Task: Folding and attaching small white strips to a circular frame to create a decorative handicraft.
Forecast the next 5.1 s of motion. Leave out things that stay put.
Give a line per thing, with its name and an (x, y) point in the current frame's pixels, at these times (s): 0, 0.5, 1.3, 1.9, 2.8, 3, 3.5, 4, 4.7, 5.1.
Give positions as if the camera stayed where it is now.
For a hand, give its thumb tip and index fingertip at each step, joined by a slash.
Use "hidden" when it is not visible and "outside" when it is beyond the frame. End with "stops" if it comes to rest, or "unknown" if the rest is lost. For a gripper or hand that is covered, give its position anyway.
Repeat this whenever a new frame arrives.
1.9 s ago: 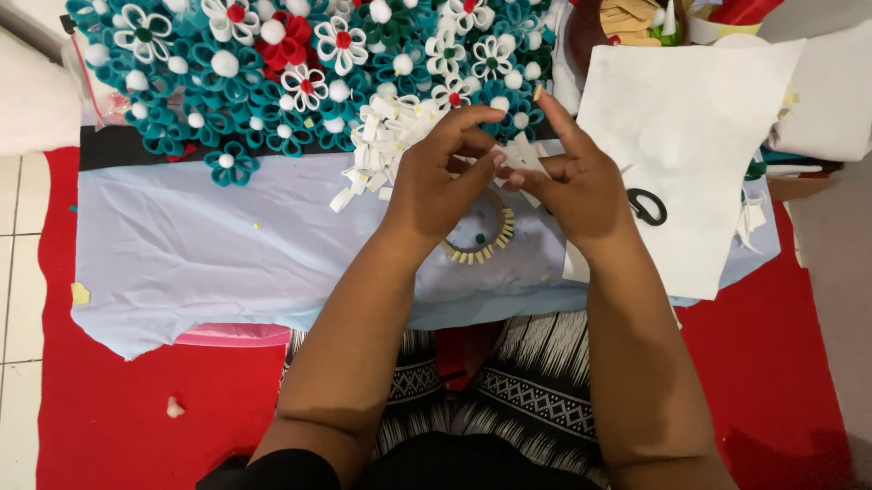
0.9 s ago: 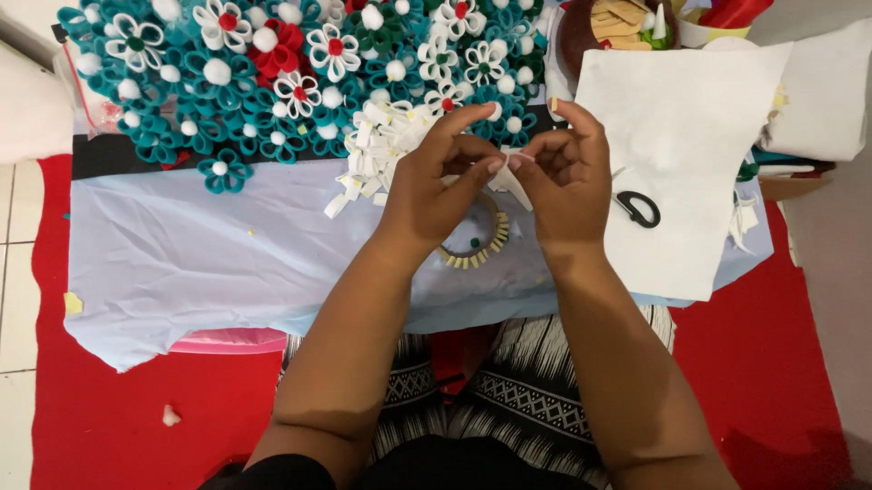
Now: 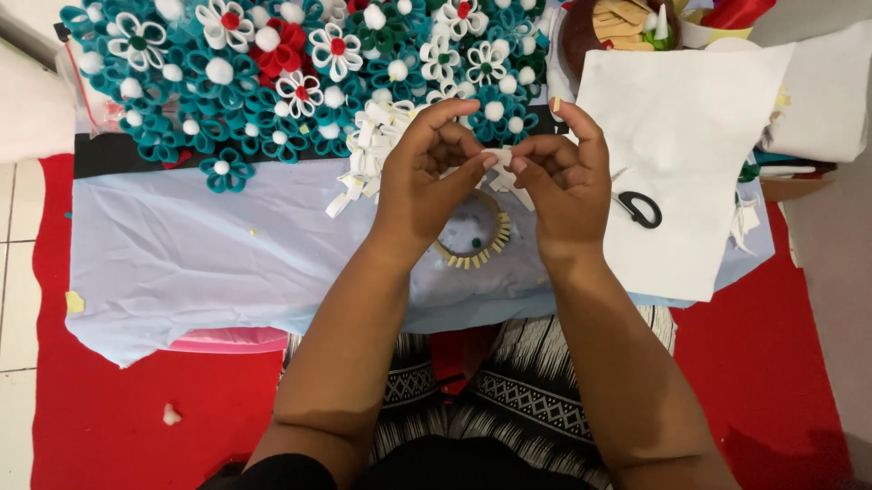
small white felt strip: (499, 158) (493, 158) (494, 161) (493, 161) (498, 161) (498, 161) (505, 159) (500, 165) (486, 147) (456, 138)
left hand: (494, 159)/(475, 106) (485, 154)/(467, 98) (483, 168)/(472, 97) (481, 165)/(473, 99) (491, 159)/(481, 109) (494, 161)/(486, 112) (497, 161)/(497, 110) (502, 166)/(498, 117) (468, 148)/(478, 109) (444, 138)/(466, 124)
right hand: (514, 160)/(558, 102) (506, 165)/(505, 164) (504, 172)/(504, 170) (503, 167)/(505, 143) (508, 160)/(505, 160) (514, 161)/(504, 164) (513, 161)/(521, 160) (506, 160)/(503, 158) (505, 165)/(505, 154) (515, 200)/(512, 212)

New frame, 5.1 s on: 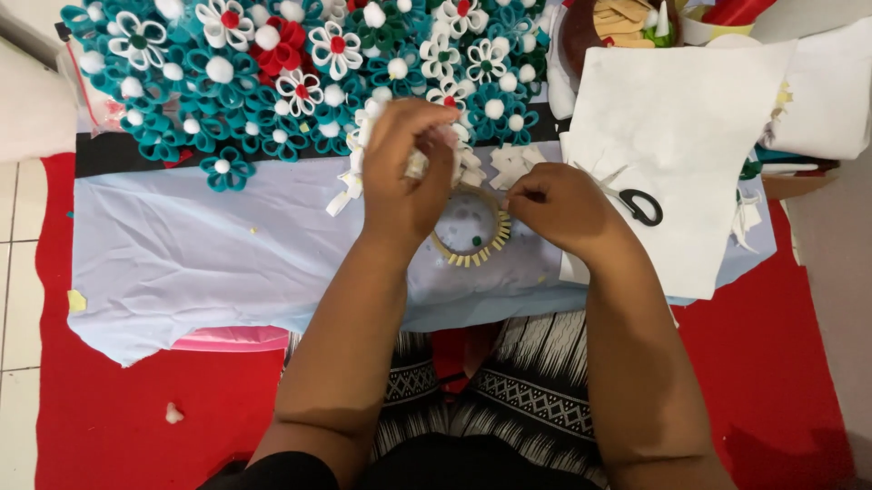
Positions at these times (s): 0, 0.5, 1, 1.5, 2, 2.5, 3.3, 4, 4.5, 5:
small white felt strip: hidden hidden (532, 152) (527, 147) (504, 161) (498, 165) (493, 156) (490, 153) stops
tiny yellow tape piece: hidden hidden (529, 135) (545, 121) (521, 141) (524, 131) (531, 114) hidden hidden hidden
left hand: (442, 132)/(464, 118) (487, 198)/(514, 152) (487, 197)/(515, 150) (490, 180)/(513, 141) (500, 163)/(498, 110) (490, 156)/(480, 103) (483, 154)/(473, 101) (483, 154)/(463, 96) (490, 162)/(472, 98) (483, 157)/(472, 102)
right hand: (514, 195)/(512, 207) (513, 194)/(514, 203) (533, 171)/(532, 144) (542, 160)/(547, 129) (509, 169)/(530, 143) (497, 171)/(538, 130) (501, 171)/(535, 117) (509, 169)/(506, 168) (505, 168)/(505, 167) (506, 170)/(503, 146)

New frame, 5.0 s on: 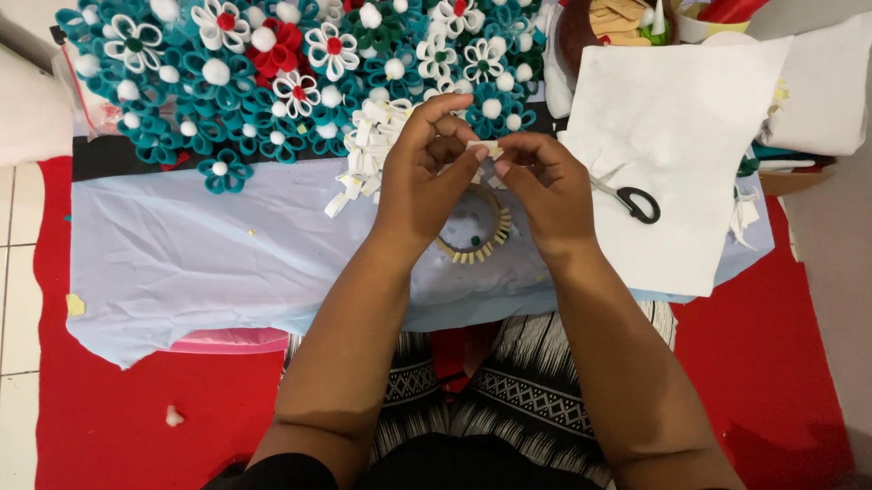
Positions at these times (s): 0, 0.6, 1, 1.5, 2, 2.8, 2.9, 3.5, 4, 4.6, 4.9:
small white felt strip: (485, 148) (488, 156) (492, 159) (498, 159) (503, 166) (473, 142) (428, 109) hidden hidden hidden hidden
left hand: (482, 156)/(470, 102) (499, 158)/(487, 113) (491, 155)/(482, 110) (497, 159)/(491, 113) (500, 171)/(506, 129) (468, 143)/(466, 109) (438, 121)/(424, 99) (417, 126)/(406, 94) (504, 168)/(501, 123) (500, 169)/(495, 124) (502, 168)/(496, 128)
right hand: (504, 170)/(501, 146) (503, 163)/(503, 157) (495, 166)/(499, 159) (505, 159)/(495, 159) (509, 163)/(501, 169) (532, 147)/(519, 143) (546, 141)/(539, 140) (518, 176)/(520, 175) (503, 168)/(508, 157) (535, 165)/(538, 125) (513, 175)/(532, 123)

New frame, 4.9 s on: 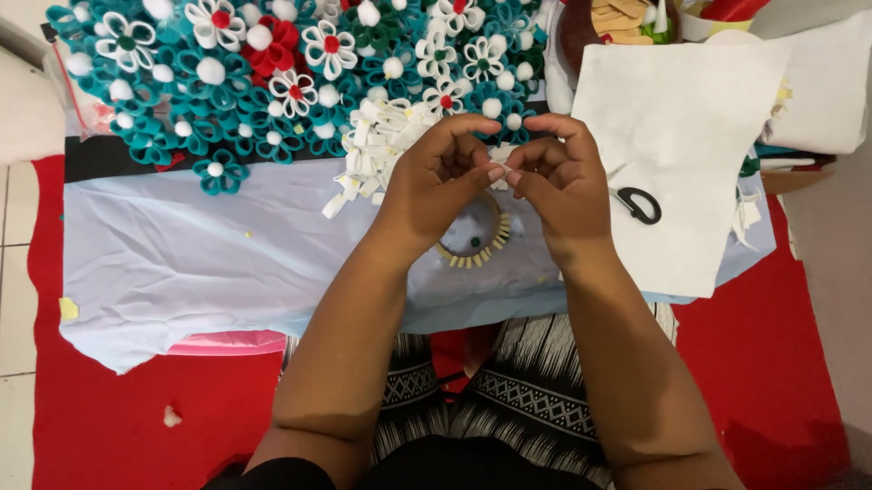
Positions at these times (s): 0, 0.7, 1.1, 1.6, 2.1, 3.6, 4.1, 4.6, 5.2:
left hand: (500, 169)/(494, 130) (494, 174)/(496, 133) (494, 191)/(508, 150) (492, 179)/(494, 118) (492, 180)/(482, 105) (490, 169)/(482, 108) (489, 163)/(483, 112) (492, 168)/(484, 114) (496, 171)/(491, 116)
right hand: (511, 176)/(530, 124) (520, 179)/(519, 163) (516, 205)/(510, 213) (528, 173)/(523, 172) (520, 184)/(523, 181) (517, 182)/(507, 164) (501, 172)/(498, 168) (500, 170)/(498, 164) (507, 166)/(501, 169)

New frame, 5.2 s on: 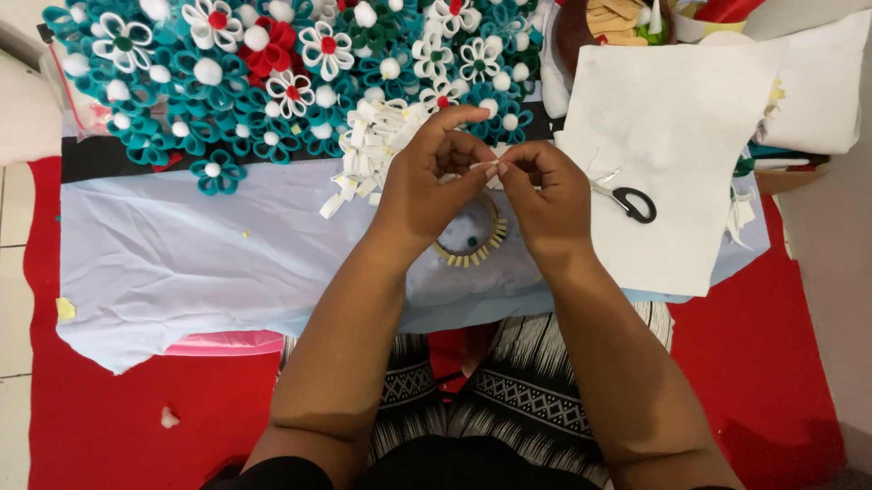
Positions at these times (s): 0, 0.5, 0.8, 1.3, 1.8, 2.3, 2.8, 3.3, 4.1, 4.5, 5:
small white felt strip: (488, 165) (489, 160) (487, 162) (490, 164) (487, 162) (478, 156) (471, 137) hidden hidden hidden hidden
left hand: (494, 170)/(488, 115) (481, 159)/(477, 118) (484, 159)/(486, 121) (484, 163)/(488, 120) (493, 163)/(497, 120) (485, 156)/(479, 111) (478, 138)/(482, 119) (386, 119)/(386, 94) (487, 165)/(501, 133) (498, 171)/(514, 160) (483, 157)/(498, 143)
right hand: (505, 166)/(498, 168) (503, 161)/(507, 157) (501, 163)/(495, 159) (503, 159)/(496, 154) (498, 165)/(495, 157) (503, 182)/(495, 160) (536, 152)/(530, 133) (508, 175)/(507, 167) (516, 161)/(509, 152) (518, 162)/(514, 153) (516, 169)/(513, 159)

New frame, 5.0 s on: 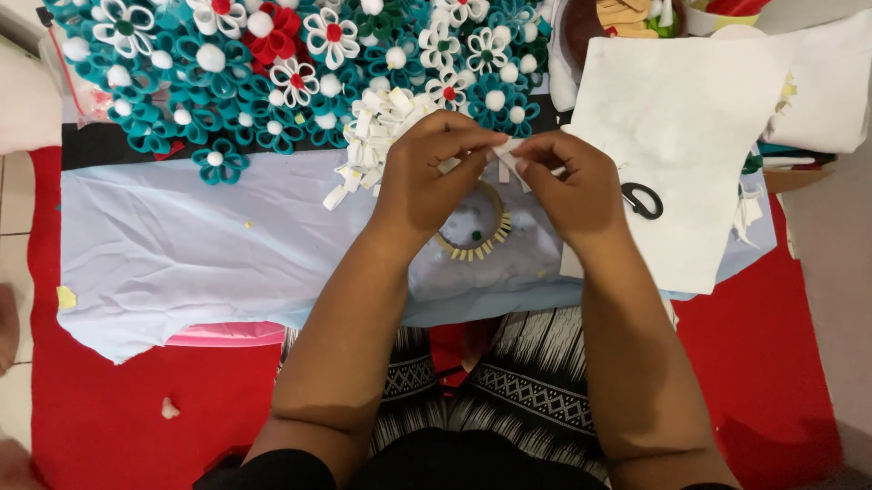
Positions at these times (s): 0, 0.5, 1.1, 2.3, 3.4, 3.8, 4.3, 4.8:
left hand: (488, 153)/(503, 139) (486, 151)/(500, 122) (488, 153)/(483, 106) (491, 174)/(489, 107) (489, 156)/(487, 105) (494, 159)/(491, 111) (493, 155)/(490, 108) (495, 160)/(497, 115)
right hand: (520, 166)/(518, 155) (521, 205)/(516, 214) (515, 196)/(509, 208) (509, 169)/(513, 169) (500, 165)/(508, 146) (506, 162)/(505, 160) (507, 164)/(508, 152) (509, 159)/(510, 150)

